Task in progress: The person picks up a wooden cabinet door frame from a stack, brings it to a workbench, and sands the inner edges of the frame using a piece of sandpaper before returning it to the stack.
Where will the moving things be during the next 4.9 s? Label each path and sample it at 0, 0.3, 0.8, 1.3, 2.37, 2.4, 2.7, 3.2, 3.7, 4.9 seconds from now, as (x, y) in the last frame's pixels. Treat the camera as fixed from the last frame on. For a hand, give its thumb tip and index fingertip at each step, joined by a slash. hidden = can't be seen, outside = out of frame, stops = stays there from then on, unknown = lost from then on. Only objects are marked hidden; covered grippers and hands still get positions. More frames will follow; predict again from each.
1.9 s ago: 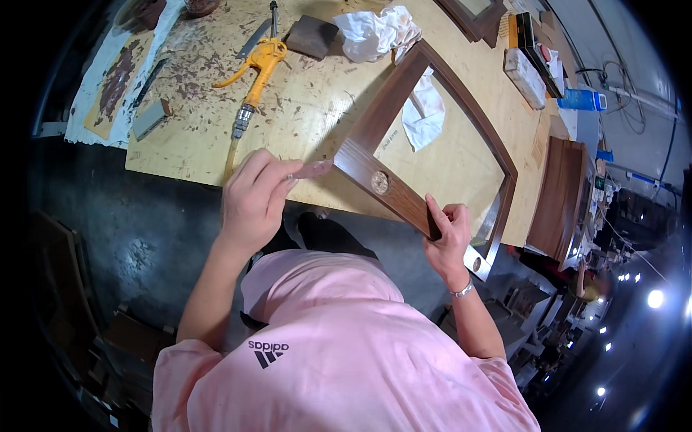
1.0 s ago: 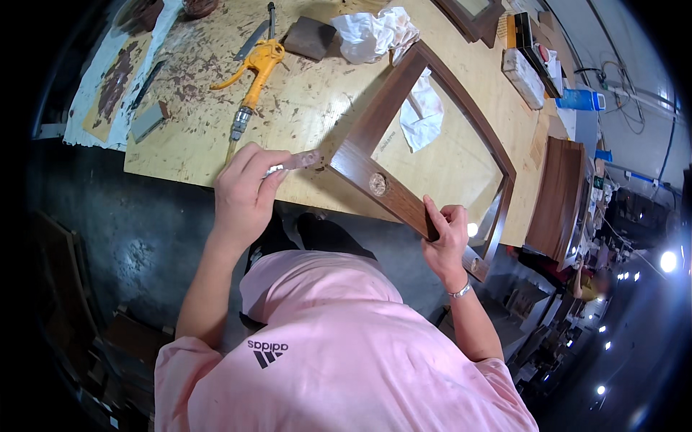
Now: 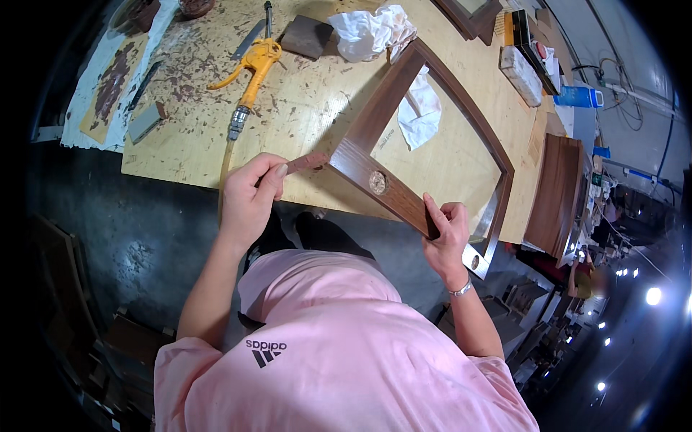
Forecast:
wooden cabinet door with glass pane: (430, 157) (430, 157) (438, 157) (438, 152) (462, 161) (465, 163) (466, 166) (463, 167) (478, 172) (440, 147)
putty knife with brown filler: (297, 165) (299, 165) (232, 136) (105, 114) stops
stained white cloth: (383, 41) (383, 41) (383, 41) (383, 41) (374, 34) (377, 37) (385, 73) (384, 79) (380, 66) (351, 73)
left hand: (282, 168)/(287, 173) (284, 167)/(287, 173) (218, 153)/(223, 146) (105, 127)/(97, 117) (332, 43)/(335, 30) (330, 44)/(331, 33) (324, 140)/(323, 138) (330, 151)/(331, 149) (315, 155)/(315, 155) (411, 193)/(400, 186)
right hand: (434, 232)/(426, 197) (434, 231)/(426, 197) (433, 231)/(426, 197) (431, 230)/(423, 195) (440, 226)/(434, 195) (443, 227)/(437, 195) (448, 230)/(441, 198) (443, 230)/(436, 201) (443, 227)/(442, 198) (465, 120)/(473, 119)

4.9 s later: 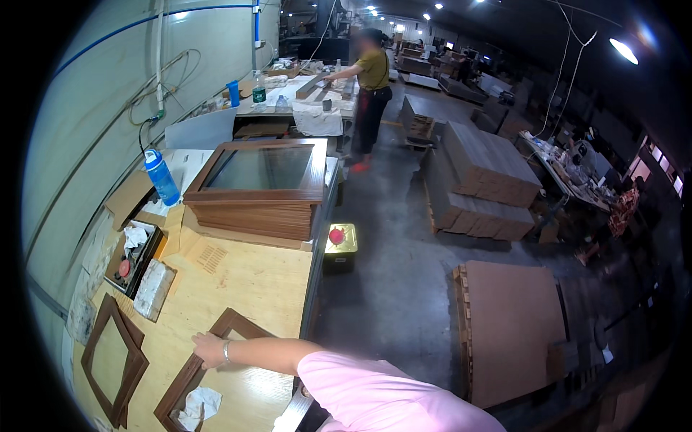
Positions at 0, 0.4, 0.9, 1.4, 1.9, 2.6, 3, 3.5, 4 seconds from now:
wooden cabinet door with glass pane: (238, 383) (244, 382) (255, 387) (256, 405) (265, 417) outside outside outside (273, 411)
right hand: (207, 368)/(205, 354) (207, 352)/(216, 341) (229, 322)/(240, 325) (257, 295)/(271, 297) (249, 306)/(266, 306) (241, 334)/(256, 333) (231, 334)/(245, 335) (222, 361)/(234, 362) (235, 367)/(250, 369)

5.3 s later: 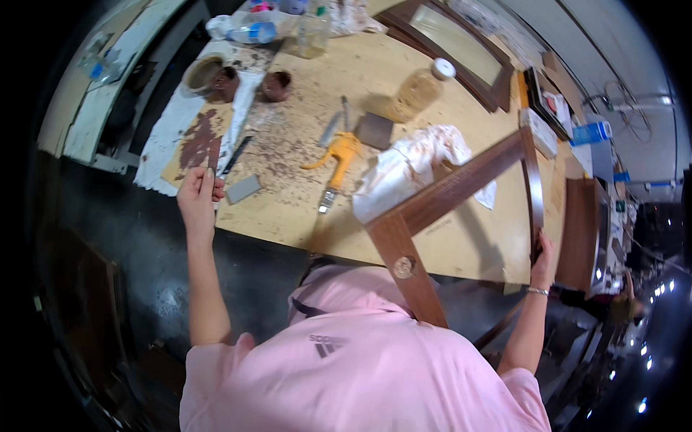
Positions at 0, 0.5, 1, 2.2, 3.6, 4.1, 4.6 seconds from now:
wooden cabinet door with glass pane: (470, 246) (470, 250) (472, 257) (472, 262) stops
putty knife with brown filler: (212, 160) (334, 218) (368, 236) (388, 236) stops
left hand: (209, 173)/(216, 175) (308, 222)/(320, 210) (340, 236)/(356, 226) (360, 238)/(386, 227) (354, 243)/(384, 230) (357, 237)/(383, 226) (358, 237)/(384, 227)
right hand: (543, 231)/(540, 244) (540, 238)/(537, 251) (539, 244)/(535, 258) (537, 254)/(533, 265) stops

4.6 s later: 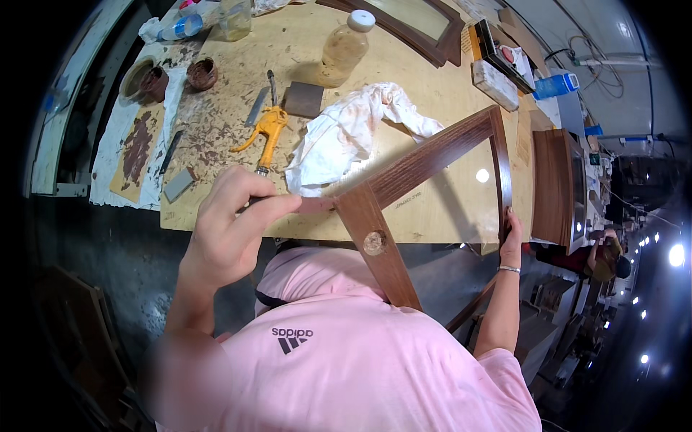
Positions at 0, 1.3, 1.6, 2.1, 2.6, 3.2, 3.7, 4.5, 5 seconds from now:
wooden cabinet door with glass pane: (441, 222) (437, 221) (423, 228) (443, 215) (453, 184) (399, 198) (248, 357) (96, 357) (78, 370)
putty knife with brown filler: (303, 204) (140, 178) (140, 178) (140, 178) (140, 178) hidden hidden hidden hidden
left hand: (270, 213)/(292, 197) (211, 175)/(216, 169) (329, 246)/(329, 242) (345, 260)/(341, 265) (385, 244)/(384, 260) (371, 319)/(367, 301) (270, 414)/(281, 415) (140, 405)/(138, 395) (105, 406)/(107, 404)
right hand: (511, 209)/(508, 221) (517, 208)/(515, 226) (512, 209)/(507, 225) (522, 209)/(515, 220) (525, 154)/(516, 153) (462, 108)/(468, 125) (216, 249)/(245, 236) (52, 299)/(56, 288) unknown

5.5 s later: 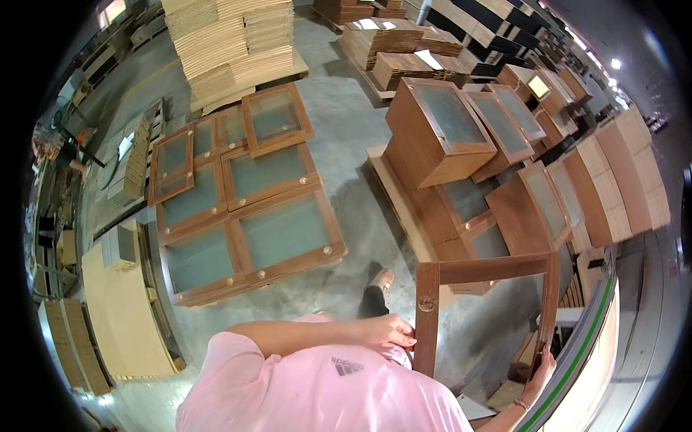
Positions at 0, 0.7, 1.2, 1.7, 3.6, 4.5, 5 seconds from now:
wooden cabinet door with glass pane: (487, 337) (488, 159) (420, 74) (347, 33) (265, 61) (275, 88) (277, 118)
left hand: (413, 342)/(410, 348) (447, 181)/(446, 194) (385, 91)/(389, 98) (332, 55)/(338, 58) (276, 43)/(271, 49) (312, 112)/(311, 106) (310, 118)/(313, 121)
right hand: (550, 344)/(538, 349) (538, 146)/(544, 162) (472, 58)/(482, 71) (377, 8)/(388, 14) (249, 72)/(255, 69) (258, 59)/(261, 66) (255, 107)/(246, 113)

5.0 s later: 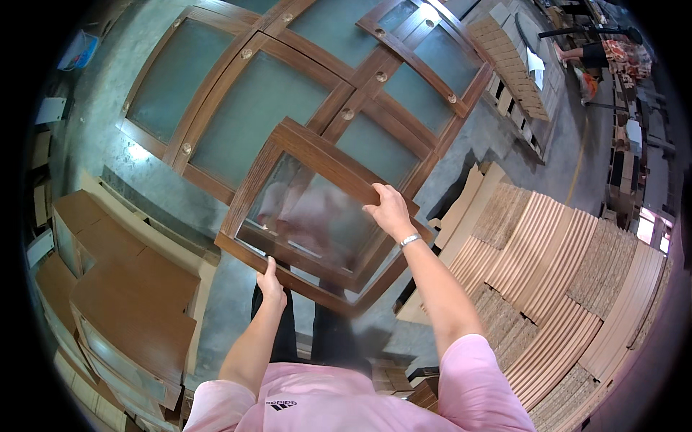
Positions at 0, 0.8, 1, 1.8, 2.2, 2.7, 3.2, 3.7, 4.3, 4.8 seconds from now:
wooden cabinet door with glass pane: (316, 218) (315, 224) (315, 229) (313, 204) (325, 205) (329, 209) (326, 213) (328, 229) (364, 188) (354, 228)
small stack of glass-paned wooden doors: (322, 200) (322, 200) (322, 200) (322, 200) (322, 200) (332, 206) (329, 209) (335, 220) (382, 162) (370, 203)
left hand: (267, 257)/(269, 257) (288, 272)/(282, 272) (289, 283)/(281, 279) (288, 258)/(283, 261) (247, 197)/(241, 191) (281, 143)/(275, 150) (270, 128)/(276, 144) (232, 144)/(240, 152) (195, 115)/(210, 99) (226, 151)/(243, 135)
right hand: (366, 208)/(376, 186) (365, 208)/(371, 187) (364, 218)/(370, 197) (369, 178)/(371, 165) (412, 227)/(428, 231) (402, 226)/(392, 226) (403, 230)/(397, 230) (416, 239)/(414, 230) (464, 228)/(468, 211) (459, 247)/(452, 230)

